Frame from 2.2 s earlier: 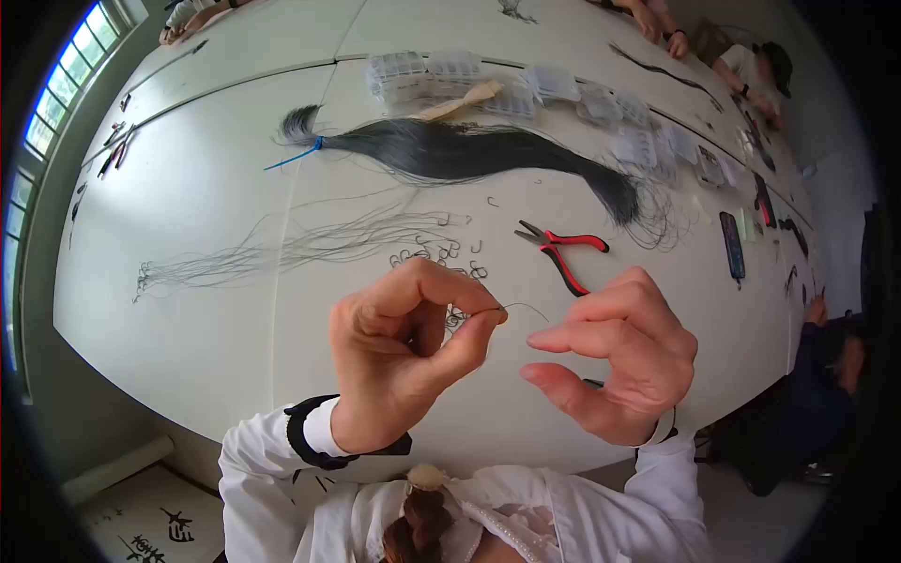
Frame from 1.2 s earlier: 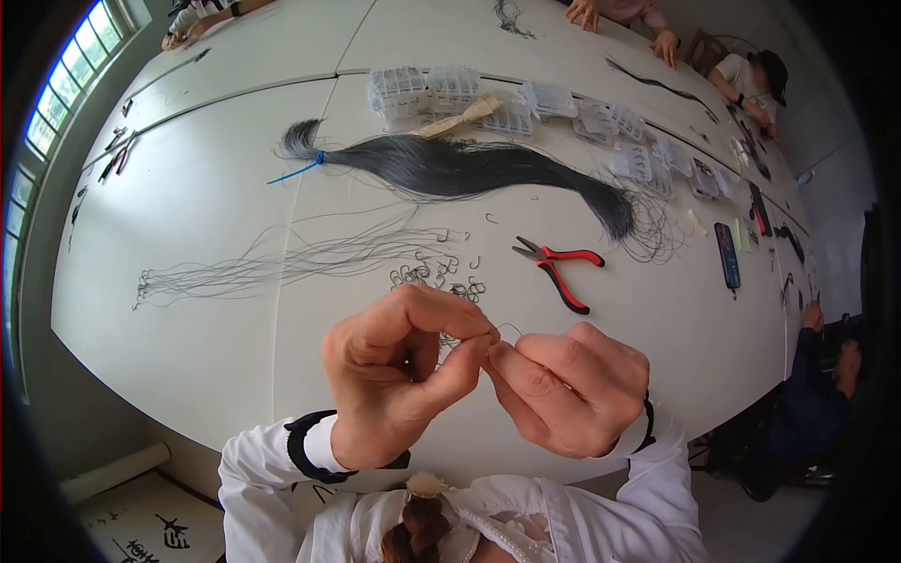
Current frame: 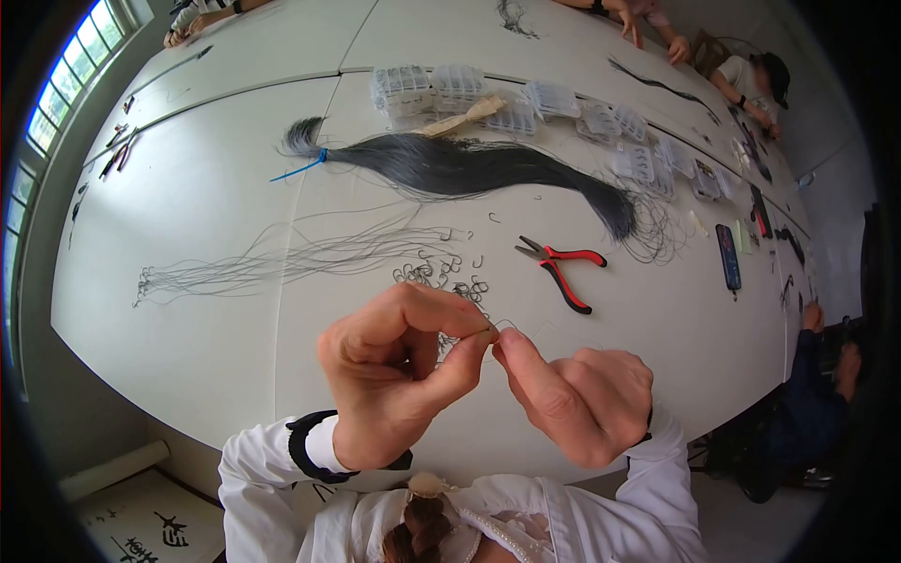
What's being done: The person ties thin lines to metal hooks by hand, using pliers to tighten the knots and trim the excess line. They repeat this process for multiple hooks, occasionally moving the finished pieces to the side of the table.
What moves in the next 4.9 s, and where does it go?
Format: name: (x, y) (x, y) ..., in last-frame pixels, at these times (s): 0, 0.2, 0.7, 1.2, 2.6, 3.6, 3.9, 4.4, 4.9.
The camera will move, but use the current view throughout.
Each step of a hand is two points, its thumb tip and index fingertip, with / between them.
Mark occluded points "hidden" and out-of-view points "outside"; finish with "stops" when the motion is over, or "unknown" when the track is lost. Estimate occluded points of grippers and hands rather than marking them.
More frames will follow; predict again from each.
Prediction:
metal hook with thin line: (494, 328) (497, 334) (507, 338) (515, 356) (512, 351) (509, 345) (512, 347) (515, 349) (496, 332)
left hand: (475, 343)/(469, 335) (479, 345)/(473, 338) (476, 347)/(476, 341) (488, 358)/(492, 356) (475, 355)/(483, 354) (479, 358)/(475, 347) (483, 357)/(485, 352) (489, 361)/(495, 352) (460, 347)/(463, 339)
right hand: (529, 352)/(514, 335) (527, 365)/(508, 355) (549, 362)/(523, 353) (550, 361)/(539, 348) (498, 361)/(483, 363) (576, 359)/(582, 253) (520, 358)/(525, 342) (529, 344)/(539, 339) (494, 387)/(528, 360)

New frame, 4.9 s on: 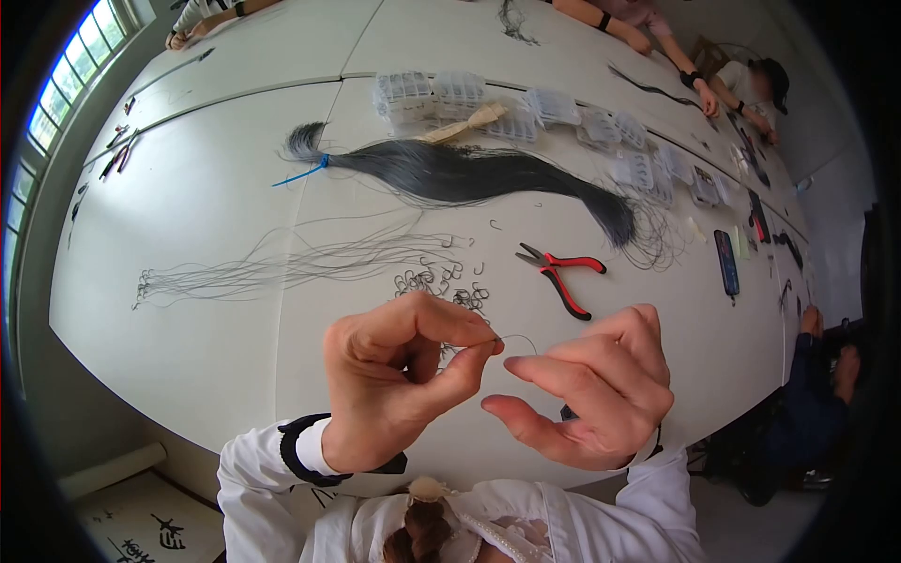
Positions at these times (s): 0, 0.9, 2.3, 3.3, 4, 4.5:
metal hook with thin line: (500, 339) (516, 357) (490, 323) (523, 371) (499, 334) (514, 357)
left hand: (464, 353)/(468, 346) (487, 367)/(495, 359) (463, 335)/(468, 334) (489, 380)/(490, 376) (467, 344)/(469, 341) (480, 366)/(483, 364)
right hand: (497, 393)/(531, 366) (557, 364)/(534, 355) (488, 374)/(484, 383) (545, 340)/(540, 329) (499, 361)/(498, 351) (557, 358)/(537, 354)

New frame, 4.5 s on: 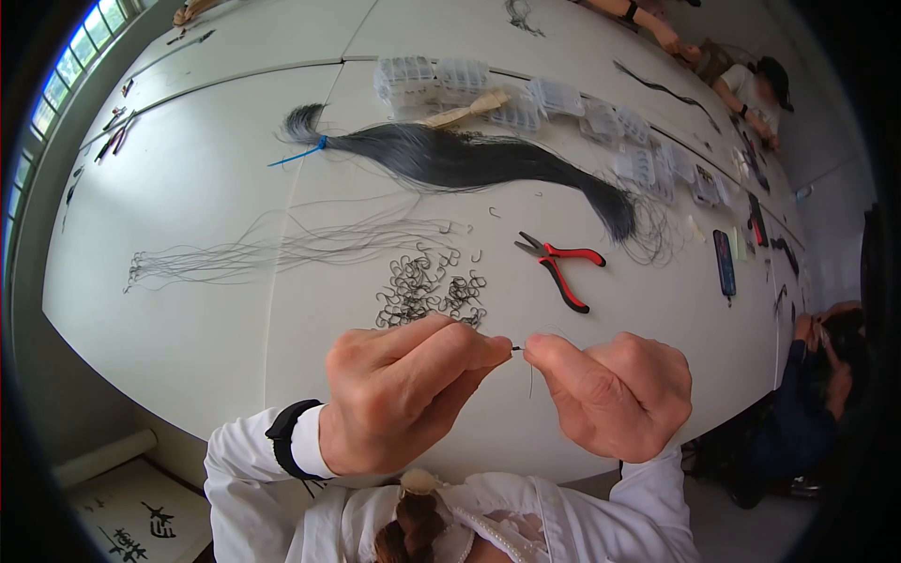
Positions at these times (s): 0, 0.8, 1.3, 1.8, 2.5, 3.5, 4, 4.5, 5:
metal hook with thin line: (515, 348) (496, 315) (512, 341) (504, 330) (497, 316) (519, 347) (506, 333) (500, 317) (497, 316)
left hand: (479, 356)/(483, 354) (469, 323)/(461, 325) (473, 349)/(478, 350) (480, 342)/(475, 343) (466, 323)/(472, 321) (484, 349)/(489, 353) (472, 340)/(475, 340) (473, 327)/(473, 317) (478, 325)/(471, 313)
right hand: (559, 351)/(541, 345) (521, 342)/(505, 330) (562, 349)/(531, 335) (501, 332)/(504, 324) (525, 342)/(513, 323) (539, 330)/(538, 314) (511, 335)/(503, 337) (493, 340)/(493, 328) (478, 359)/(472, 326)

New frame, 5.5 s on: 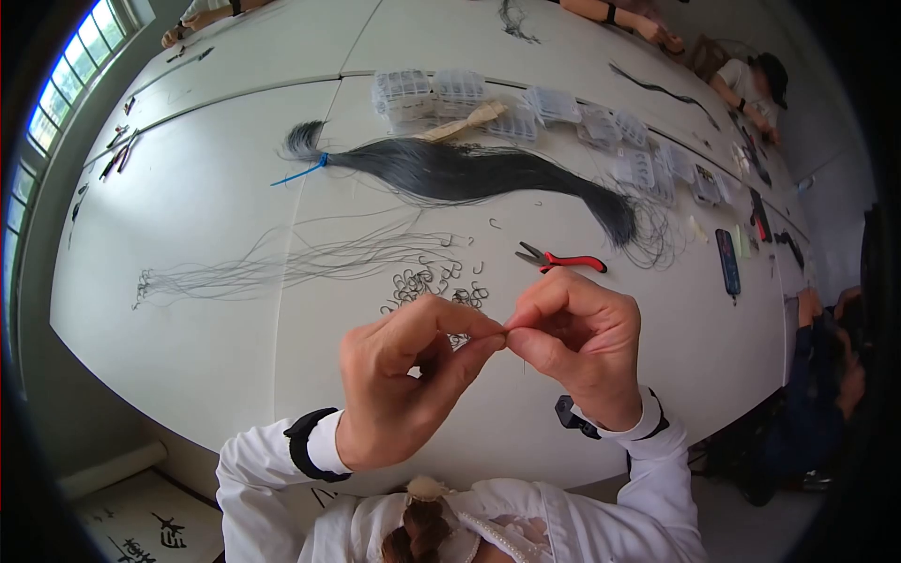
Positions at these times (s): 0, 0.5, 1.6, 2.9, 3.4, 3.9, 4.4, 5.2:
metal hook with thin line: (507, 334) (489, 322) (519, 355) (494, 328) (505, 333) (502, 342) (487, 309) (440, 259)
left hand: (475, 337)/(472, 336) (471, 333)/(466, 331) (490, 362)/(489, 357) (469, 335)/(461, 336) (479, 340)/(479, 337) (498, 364)/(488, 349) (468, 324)/(460, 321) (433, 269)/(426, 268)
right hand: (510, 338)/(514, 328) (491, 340)/(497, 329) (565, 357)/(549, 333) (485, 359)/(474, 314) (517, 339)/(519, 328) (529, 341)/(532, 333) (501, 334)/(518, 299) (449, 433)/(454, 417)

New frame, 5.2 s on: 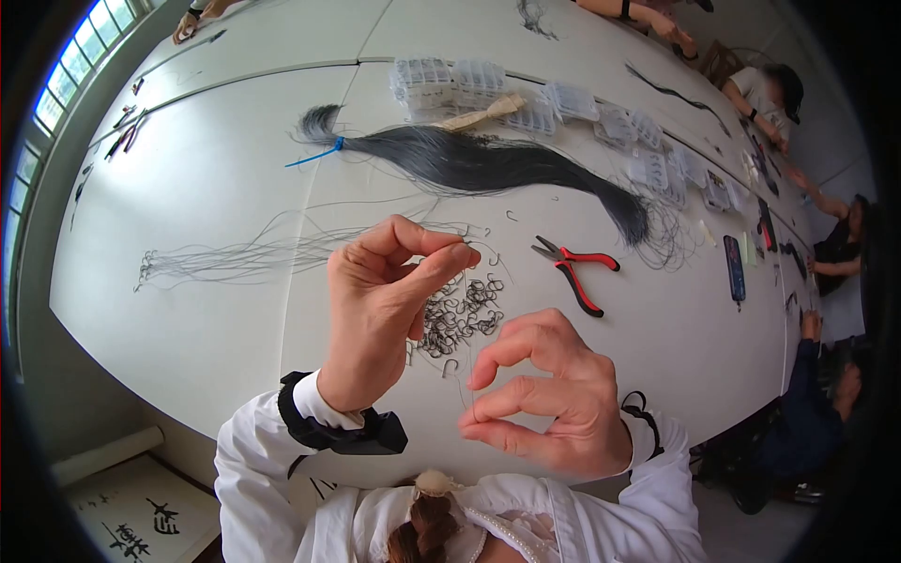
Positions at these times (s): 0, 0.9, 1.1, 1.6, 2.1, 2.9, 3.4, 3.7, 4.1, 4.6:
red and black pliers: (569, 262) (569, 262) (569, 262) (569, 262) (569, 262) (569, 262) (573, 261) (596, 321) (575, 352) (584, 354)
metal hook with thin line: (469, 246) (528, 327) (538, 340) (534, 340) (525, 344) (524, 333) (512, 324) (487, 291) (487, 290) (489, 297)
left hand: (459, 256)/(452, 255) (503, 334)/(498, 329) (508, 346)/(505, 342) (504, 354)/(501, 342) (519, 361)/(502, 344) (504, 343)/(491, 336) (490, 337)/(479, 329) (471, 303)/(451, 296) (470, 297)/(446, 292) (473, 308)/(454, 301)
right hand: (470, 426)/(478, 409) (536, 358)/(554, 315) (547, 344)/(557, 330) (547, 345)/(553, 333) (547, 339)/(557, 332) (588, 301)/(601, 242) (589, 285)/(595, 252) (621, 362)/(583, 346) (588, 386)/(559, 360) (602, 385)/(577, 367)

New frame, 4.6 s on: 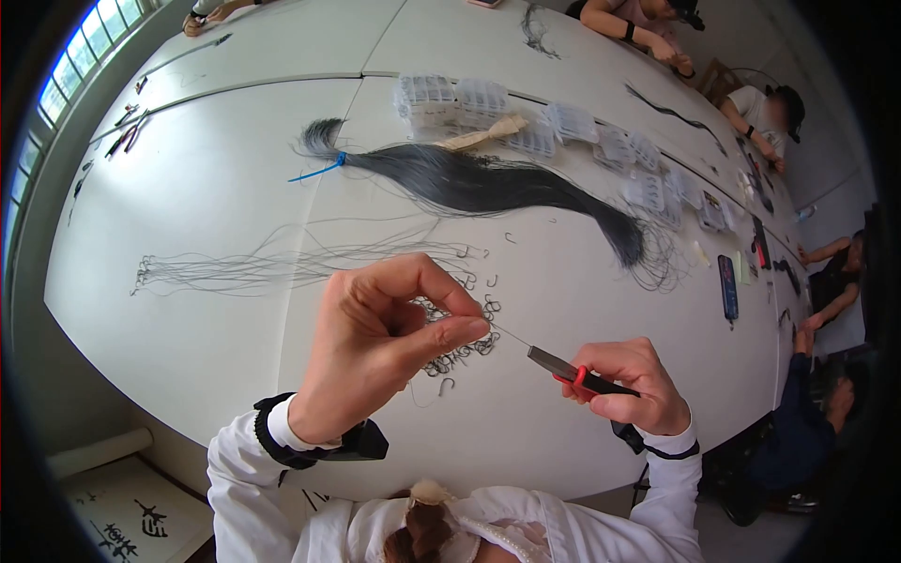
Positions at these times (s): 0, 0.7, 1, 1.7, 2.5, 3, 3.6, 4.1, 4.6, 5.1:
red and black pliers: (580, 377) (662, 348) (748, 310) (796, 313) (784, 336) (573, 270) (564, 260) stops
metal hook with thin line: (490, 322) (472, 295) (457, 267) (476, 308) (449, 314) (489, 370) (503, 377) (497, 361) stops
left hand: (475, 334)/(457, 328) (463, 306)/(435, 302) (434, 273)/(416, 276) (458, 317)/(449, 308) (445, 326)/(426, 316) (485, 380)/(480, 325) (489, 400)/(468, 288) (494, 391)/(470, 285) (476, 364)/(482, 349) (487, 378)/(481, 366)
right hand: (596, 406)/(572, 389) (674, 382)/(638, 371) (761, 318)/(728, 319) (804, 322)/(792, 308) (784, 329)/(777, 334) (585, 294)/(597, 266) (555, 344)/(555, 321) (513, 368)/(516, 347) (521, 364)/(523, 344) (520, 362)/(527, 345)

